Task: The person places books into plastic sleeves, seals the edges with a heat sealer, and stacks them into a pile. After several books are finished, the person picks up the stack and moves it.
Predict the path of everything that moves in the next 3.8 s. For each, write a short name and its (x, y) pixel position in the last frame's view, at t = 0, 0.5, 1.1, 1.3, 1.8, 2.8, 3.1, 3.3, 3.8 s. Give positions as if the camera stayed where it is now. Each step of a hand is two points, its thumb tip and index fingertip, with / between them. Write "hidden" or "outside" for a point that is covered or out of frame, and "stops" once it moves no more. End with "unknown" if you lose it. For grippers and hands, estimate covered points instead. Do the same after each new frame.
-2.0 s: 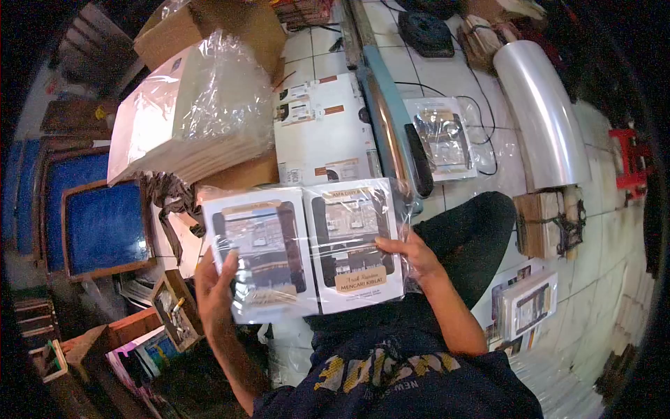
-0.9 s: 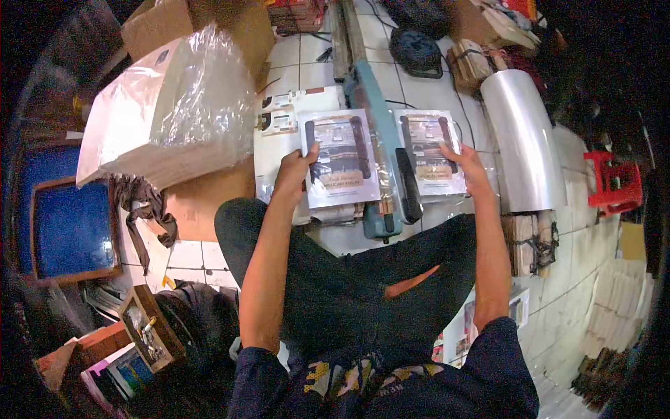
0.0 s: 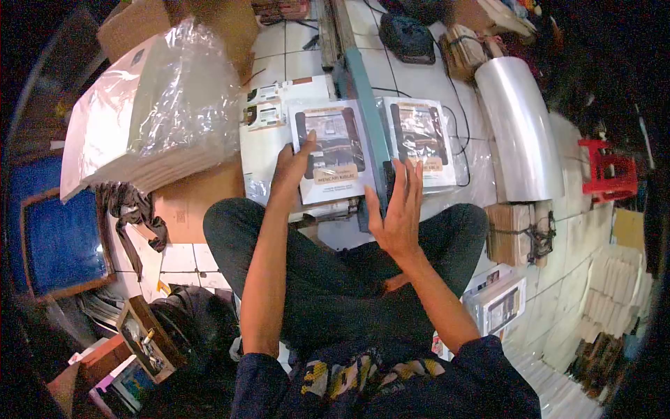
plastic-wrapped white book: (331, 151) (318, 142) (506, 221) (552, 296) (513, 306) stops
plastic-wrapped white book: (419, 141) (419, 141) (419, 141) (419, 141) (419, 141) (489, 212) (469, 260) (453, 258) (469, 276)
left hand: (313, 133)/(311, 142) (297, 131)/(291, 125) (503, 255)/(497, 186) (352, 116)/(355, 103) (311, 147)/(305, 136) (419, 225)/(444, 229) (430, 251)/(437, 247) (429, 262)/(434, 248) (447, 269)/(445, 256)

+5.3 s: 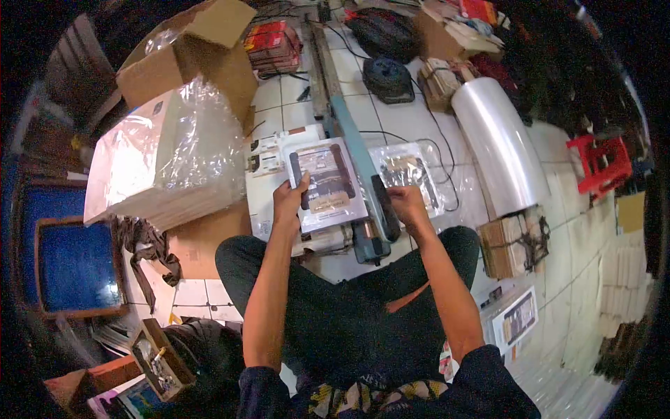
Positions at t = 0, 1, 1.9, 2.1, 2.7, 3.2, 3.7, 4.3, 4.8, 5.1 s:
plastic-wrapped white book: (325, 183) (325, 187) (287, 176) (288, 175) (263, 151) (470, 273) (516, 321) (517, 326) stops
plastic-wrapped book with peach back cover: hidden hidden hidden hidden hidden hidden hidden hidden (231, 299) (244, 307)
plastic-wrapped book with peach back cover: hidden hidden hidden hidden hidden hidden hidden hidden (296, 287) (311, 287)
left hand: (307, 174)/(307, 176) (311, 177)/(309, 183) (263, 174)/(265, 177) (264, 172)/(265, 176) (256, 174)/(225, 159) (471, 288)/(499, 235) (148, 151)/(136, 129) (187, 275)/(155, 258) (334, 338)/(315, 311) (210, 301)/(206, 294)
right hand: (382, 197)/(380, 192) (368, 206)/(390, 187) (395, 199)/(391, 186) (377, 181)/(376, 177) (474, 216)/(489, 193) (499, 308)/(512, 277) (523, 332)/(518, 332) (396, 307)/(407, 281) (324, 288)/(308, 275) (328, 282)/(321, 270)

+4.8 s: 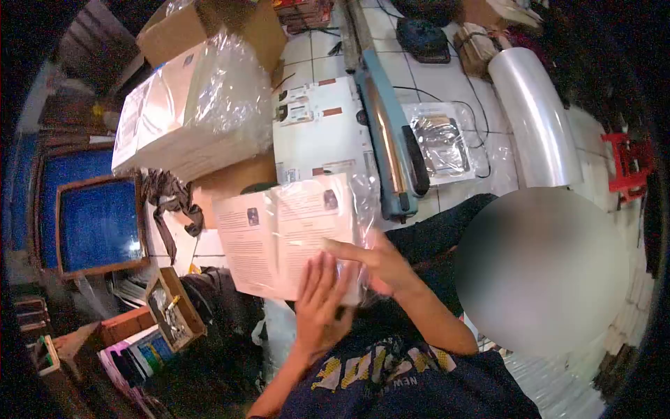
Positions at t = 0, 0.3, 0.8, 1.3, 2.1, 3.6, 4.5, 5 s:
plastic-wrapped book with peach back cover: (247, 243) (260, 257) (289, 243) (344, 190) (341, 137) (495, 249) (583, 280) (583, 280)
plastic-wrapped book with peach back cover: (316, 236) (333, 238) (376, 245) (448, 197) (430, 133) stops
left hand: (350, 292)/(333, 261) (228, 249)/(225, 241) (244, 240)/(252, 228) (325, 175)/(329, 177) (333, 125)/(337, 137) (320, 136)/(344, 132) (302, 124)/(314, 125) (370, 203)/(378, 210)
right hand: (345, 236)/(330, 224) (350, 233)/(344, 221) (404, 243)/(392, 228) (456, 197)/(458, 187) (421, 111)/(438, 97) (405, 201)/(400, 182) (564, 299)/(573, 305) (464, 157)/(467, 161)

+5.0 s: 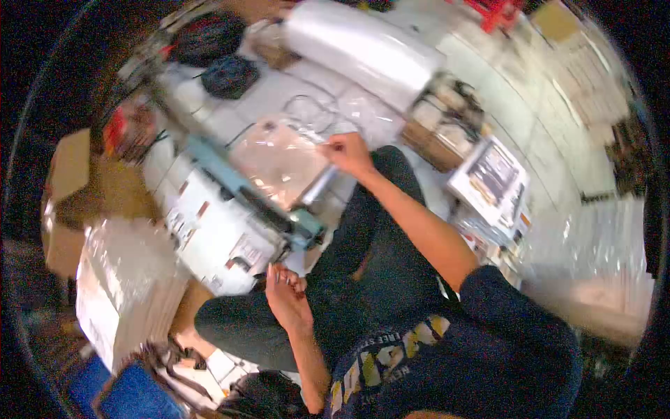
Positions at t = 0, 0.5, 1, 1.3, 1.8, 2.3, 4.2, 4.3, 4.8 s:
plastic-wrapped book with peach back cover: (278, 159) (326, 171) (371, 218) (371, 238) (351, 242) (235, 221) (304, 254) (370, 252) (505, 189)
left hand: (268, 267)/(279, 265) (319, 219)/(355, 204) (357, 235)/(351, 220) (357, 257)/(347, 240) (338, 259)/(328, 245) (224, 233)/(223, 229) (297, 276)/(320, 250) (374, 269)/(377, 248) (492, 168)/(476, 165)
right hand: (318, 150)/(325, 149) (367, 182)/(368, 178) (451, 205)/(454, 197) (408, 157)/(403, 155) (404, 221)/(399, 227) (283, 199)/(287, 202) (340, 194)/(314, 180) (411, 192)/(382, 183) (527, 172)/(530, 176)

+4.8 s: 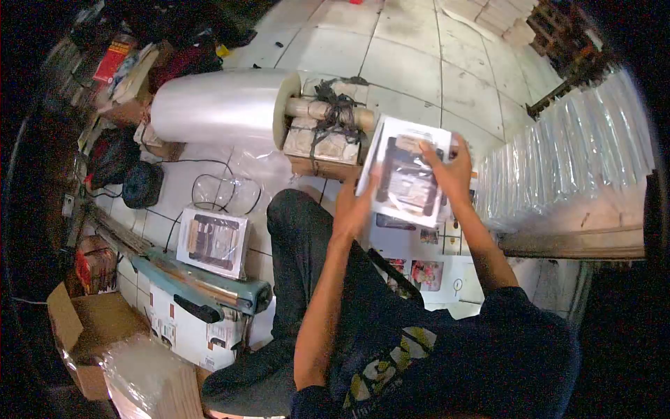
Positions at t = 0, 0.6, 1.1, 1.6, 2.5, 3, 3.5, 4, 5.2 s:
plastic-wrapped book with peach back cover: (410, 173) (429, 166) stops
plastic-wrapped white book: hidden hidden hidden hidden hidden outside outside outside (189, 321)
plastic-wrapped book with peach back cover: hidden hidden hidden hidden (128, 405) outside (230, 369) (242, 375) (196, 256)
left hand: (373, 168)/(366, 166) (415, 191)/(390, 174) (310, 311)/(322, 306) (294, 317)/(310, 312) (167, 417)/outside outside outside outside (175, 324)/(185, 322)
right hand: (428, 140)/(438, 138) (435, 146)/(434, 153) (299, 190)/(302, 163) (182, 263)/(163, 263) (179, 302)/(160, 296) (183, 401)/(187, 399) (225, 361)/(224, 355) (240, 360)/(238, 355) (183, 244)/(188, 223)

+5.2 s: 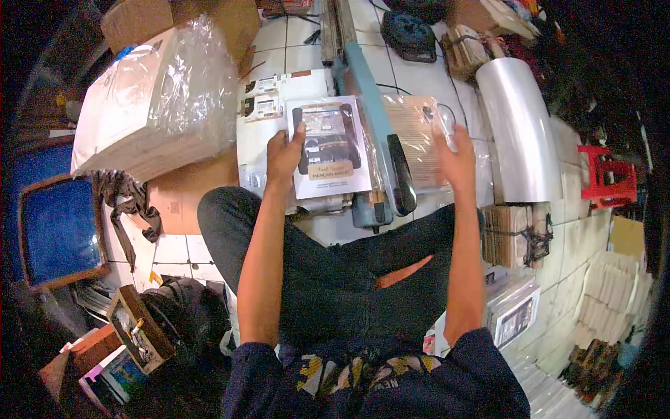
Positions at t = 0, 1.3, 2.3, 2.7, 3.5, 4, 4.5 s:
plastic-wrapped white book: (328, 147) (309, 128) (529, 323) (553, 327) stops
plastic-wrapped book with peach back cover: (412, 141) (422, 144) (422, 144) (422, 144) (474, 194) (449, 252) (459, 272)
blue heat sealer with black handle: (376, 134) (370, 118) (369, 141) stops
left hand: (302, 122)/(302, 132) (257, 111)/(272, 101) (256, 120)/(290, 120) (271, 120)/(299, 120) (418, 244)/(411, 234) (427, 246)/(429, 235) (429, 251)/(430, 243)
right hand: (435, 131)/(444, 127) (382, 156)/(403, 127) (532, 320)/(527, 327) (546, 277)/(551, 275) (492, 213)/(493, 212) (519, 289)/(523, 289) (507, 255)/(503, 251)

